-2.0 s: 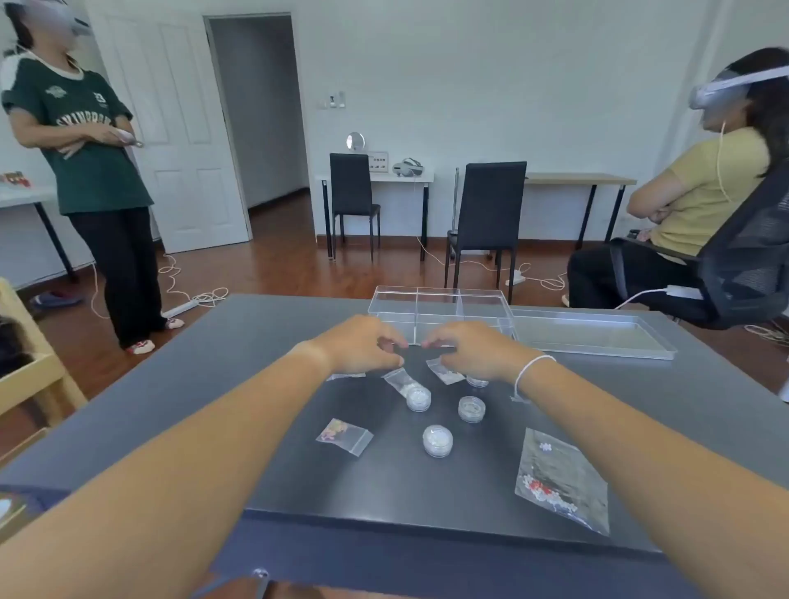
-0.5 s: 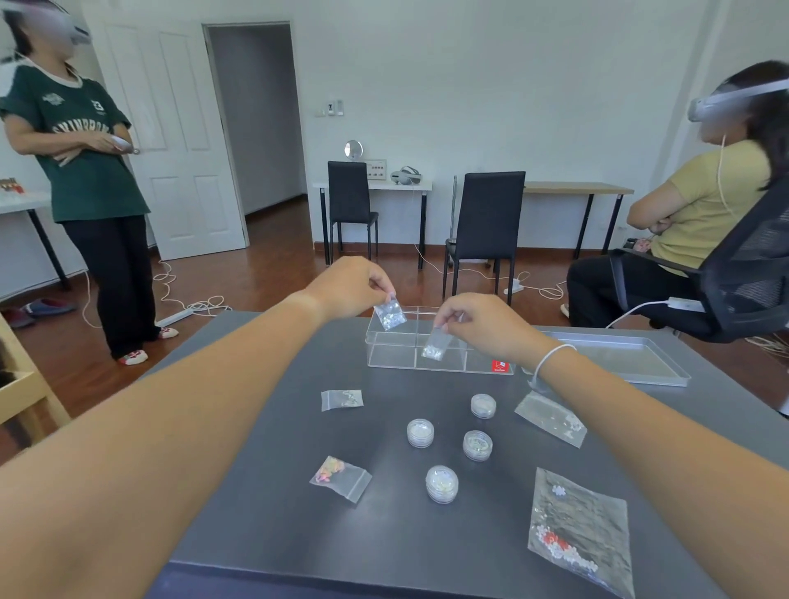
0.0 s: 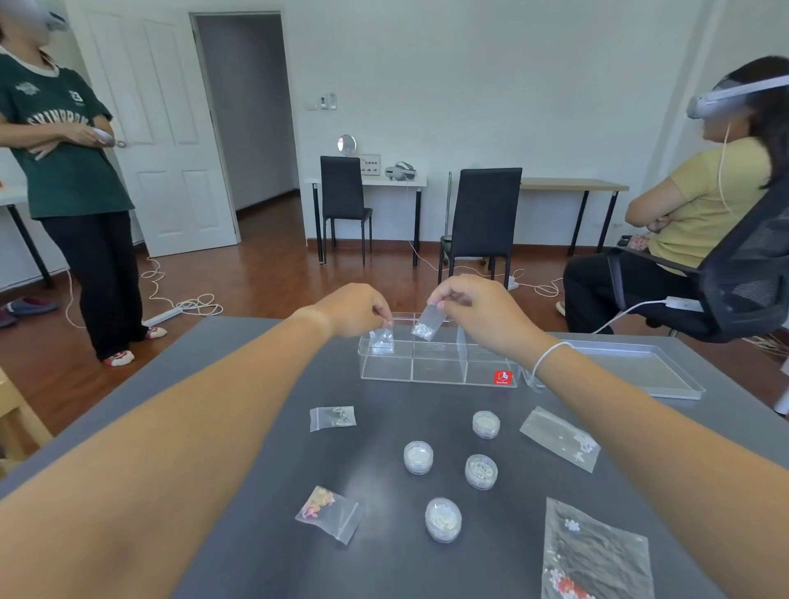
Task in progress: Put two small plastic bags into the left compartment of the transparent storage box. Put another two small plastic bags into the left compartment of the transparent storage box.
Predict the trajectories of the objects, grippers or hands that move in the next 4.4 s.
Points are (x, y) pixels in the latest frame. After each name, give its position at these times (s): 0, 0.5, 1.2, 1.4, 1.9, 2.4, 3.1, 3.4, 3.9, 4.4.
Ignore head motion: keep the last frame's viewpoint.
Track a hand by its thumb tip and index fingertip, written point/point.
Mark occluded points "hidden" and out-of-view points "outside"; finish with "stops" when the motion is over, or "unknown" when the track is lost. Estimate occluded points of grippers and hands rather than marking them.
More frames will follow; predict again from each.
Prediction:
small plastic bag of silver sequins: (382, 341) (379, 367) (379, 367) (379, 367) hidden hidden hidden hidden hidden hidden
small plastic bag of white sequins: (428, 324) (414, 331) (380, 357) (380, 358) (378, 366) stops
small plastic bag of shiny beads: (333, 417) (333, 417) (333, 417) (333, 417) (336, 418) (334, 418) (333, 419) (333, 419) (322, 399) (368, 319)
small plastic bag of colorful beads: (330, 513) (330, 513) (330, 513) (330, 513) (330, 513) (324, 509) (333, 494) (341, 460) (388, 343) (416, 315)
left hand: (385, 319)/(390, 327) (378, 338)/(391, 344) (334, 368)/(344, 368) (332, 397)/(337, 387) (326, 423)/(330, 409) (323, 427)/(330, 411) (324, 433)/(325, 411) (323, 435)/(325, 415) (307, 385)/(321, 391) (354, 302)/(367, 305)
right hand: (443, 301)/(428, 308) (427, 307)/(413, 317) (395, 330)/(375, 342) (394, 330)/(374, 343) (385, 328)/(361, 330) (322, 532)/(325, 486) (341, 499)/(342, 498) (359, 452)/(353, 464) (407, 343)/(377, 331) (433, 310)/(422, 304)

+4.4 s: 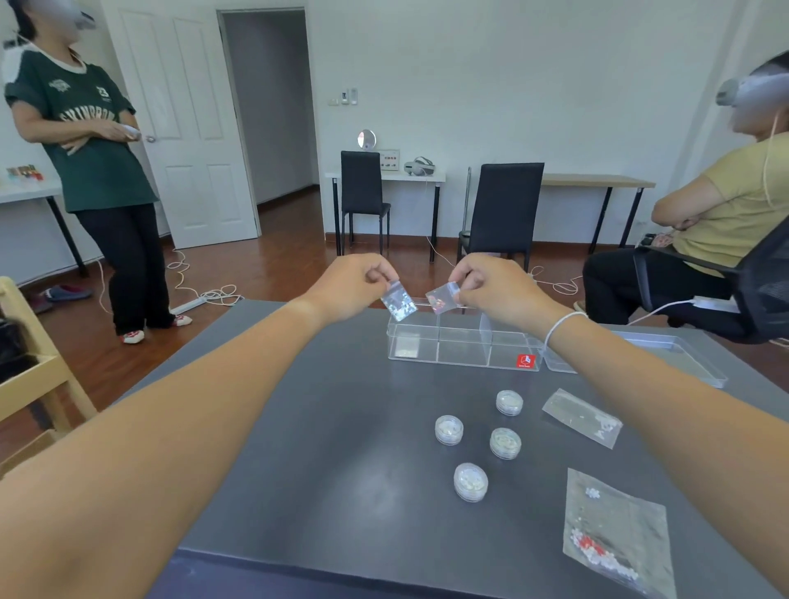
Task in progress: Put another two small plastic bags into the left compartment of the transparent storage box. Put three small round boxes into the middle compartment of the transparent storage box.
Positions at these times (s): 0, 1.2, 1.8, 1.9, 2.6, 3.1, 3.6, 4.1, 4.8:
small plastic bag of shiny beads: (398, 301) (408, 345) hidden hidden hidden hidden hidden hidden hidden
small plastic bag of colorful beads: (444, 298) (422, 309) (414, 338) (417, 340) (417, 349) stops
small round box: (449, 430) (449, 430) (449, 430) (449, 430) (449, 430) (450, 430) (453, 381) (459, 304) (457, 326)
small round box: (509, 403) (509, 403) (509, 403) (509, 403) (509, 403) (510, 403) (503, 400) (497, 327) (489, 294)
left hand: (384, 285)/(397, 288) (391, 309)/(405, 308) (394, 319)/(401, 312) (394, 319)/(401, 312) (423, 324)/(434, 325) (467, 432)/(480, 415) (464, 391)/(478, 375) (465, 310)/(466, 304) (459, 328)/(457, 320)
right hand: (460, 294)/(450, 288) (434, 289)/(416, 294) (435, 305)/(413, 314) (435, 307)/(412, 316) (457, 326)/(447, 332) (505, 409)/(490, 390) (498, 408)/(494, 396) (491, 330)/(493, 325) (484, 295)/(488, 293)

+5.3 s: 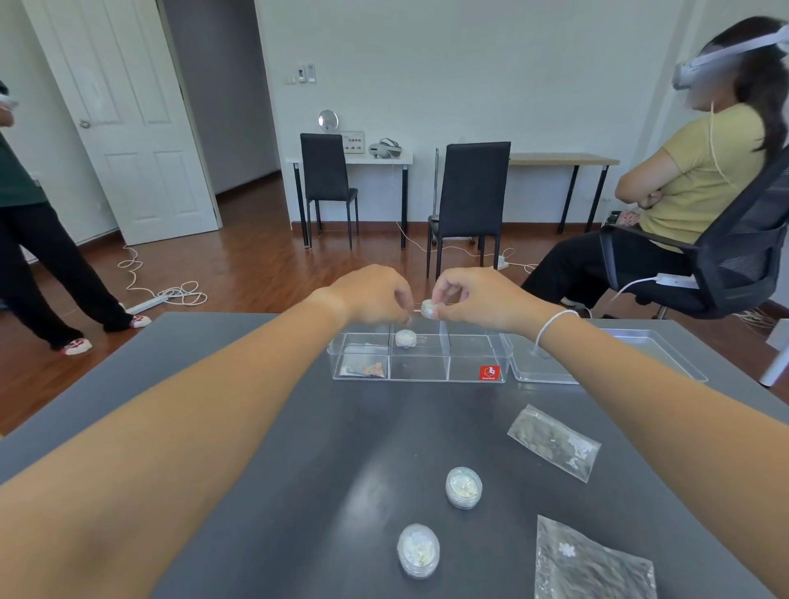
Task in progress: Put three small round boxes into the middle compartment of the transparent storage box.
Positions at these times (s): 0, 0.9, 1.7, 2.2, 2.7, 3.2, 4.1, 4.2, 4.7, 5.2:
small round box: (430, 309) (423, 337) stops
small round box: (464, 487) (464, 487) (464, 487) (462, 485) (459, 444) (461, 341) (443, 316) (444, 317) (427, 329) (426, 347)
small round box: (418, 551) (418, 551) (418, 551) (420, 555) (416, 522) (399, 332) (405, 352) stops
left hand: (410, 316)/(411, 313) (357, 343)/(353, 312) (383, 398)/(389, 365) (431, 567)/(449, 526) (425, 549)/(439, 518) (407, 343)/(412, 333) (411, 357)/(414, 341) (411, 353)/(415, 339) (357, 334)/(358, 306) (352, 344)/(349, 315)
right hand: (427, 311)/(432, 308) (428, 326)/(429, 328) (429, 433)/(429, 419) (449, 514)/(439, 483) (448, 461)/(439, 445) (454, 356)/(447, 343) (436, 318)/(430, 309) (436, 318)/(430, 310) (421, 335)/(420, 326) (419, 350)/(418, 344)

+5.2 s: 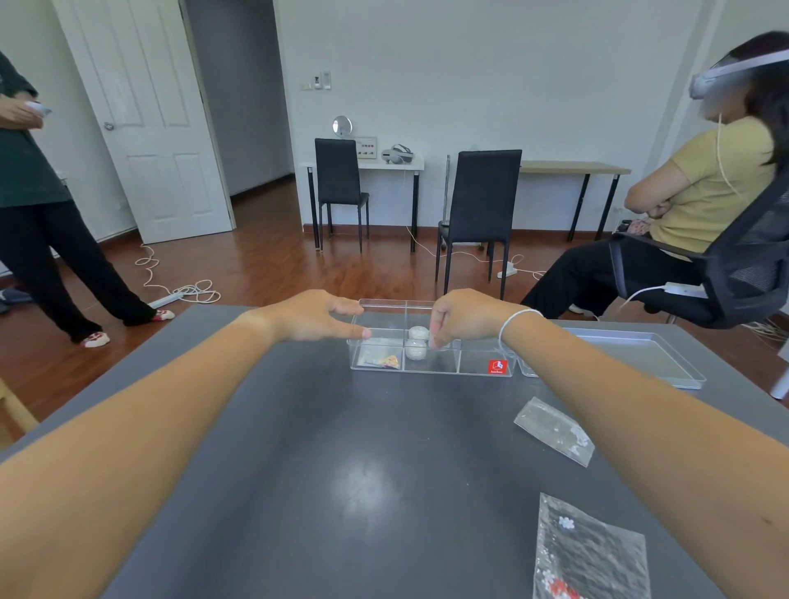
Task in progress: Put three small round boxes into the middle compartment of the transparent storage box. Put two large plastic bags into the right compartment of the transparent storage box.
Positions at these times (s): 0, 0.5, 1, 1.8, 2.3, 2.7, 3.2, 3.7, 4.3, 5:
large plastic bag of red and white pieces: (590, 555) (590, 555) (590, 555) (580, 557) (546, 536) (490, 403) (481, 295) (487, 321) (487, 344) (480, 358)
large plastic bag of white pieces: (555, 431) (555, 431) (555, 431) (548, 425) (540, 412) (528, 354) (542, 306) (539, 306) (535, 305) (491, 316)
left hand: (370, 336)/(366, 311) (368, 334)/(365, 312) (426, 352)/(430, 341) (576, 543)/(573, 491) (536, 498)/(538, 493) (471, 363)/(481, 363) (455, 266)/(465, 266) (461, 298)/(471, 307) (459, 313)/(464, 322) (424, 299)/(425, 294)
right hand: (432, 344)/(431, 339) (438, 327)/(438, 332) (501, 354)/(504, 360) (540, 438)/(538, 393) (536, 413)/(533, 389) (553, 345)/(544, 349) (561, 290)/(556, 304) (556, 293)/(552, 304) (548, 289)/(550, 302) (506, 305)/(501, 306)

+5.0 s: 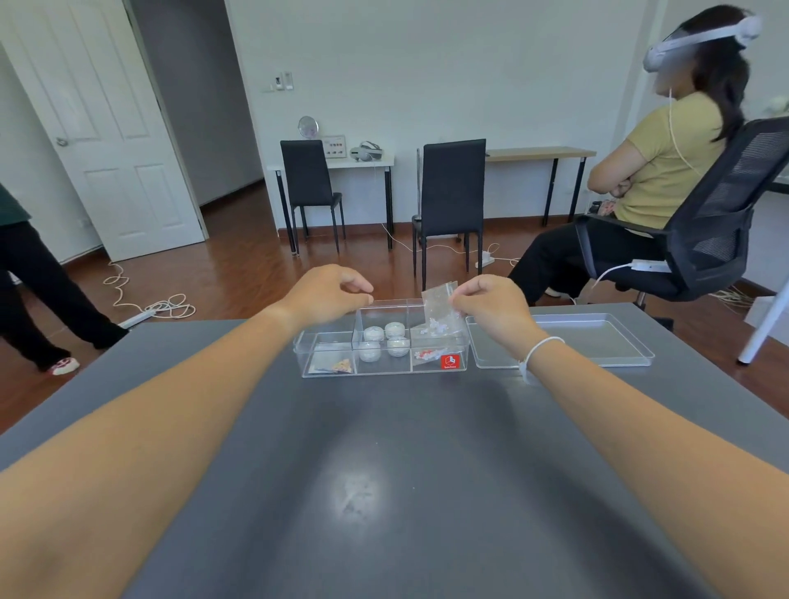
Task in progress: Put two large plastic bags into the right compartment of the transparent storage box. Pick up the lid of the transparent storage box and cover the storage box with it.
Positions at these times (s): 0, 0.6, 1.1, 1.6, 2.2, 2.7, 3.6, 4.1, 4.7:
large plastic bag of white pieces: (441, 311) (437, 334) stops
transparent storage box lid: (562, 341) (562, 341) (562, 341) (562, 341) (575, 333) (521, 268) (382, 257) (385, 298) (380, 317)
left hand: (372, 299)/(375, 293) (330, 338)/(324, 318) (388, 315)/(383, 297) (519, 345)/(514, 327) (508, 341)/(514, 339) (442, 277)/(451, 264) (279, 245)/(274, 227) (323, 338)/(315, 302) (311, 345)/(311, 318)
right hand: (456, 298)/(450, 300) (439, 307)/(446, 310) (567, 318)/(561, 320) (641, 353)/(628, 344) (661, 337)/(643, 337) (609, 267)/(597, 269) (478, 264)/(469, 250) (470, 286)/(468, 280) (447, 318)/(459, 297)

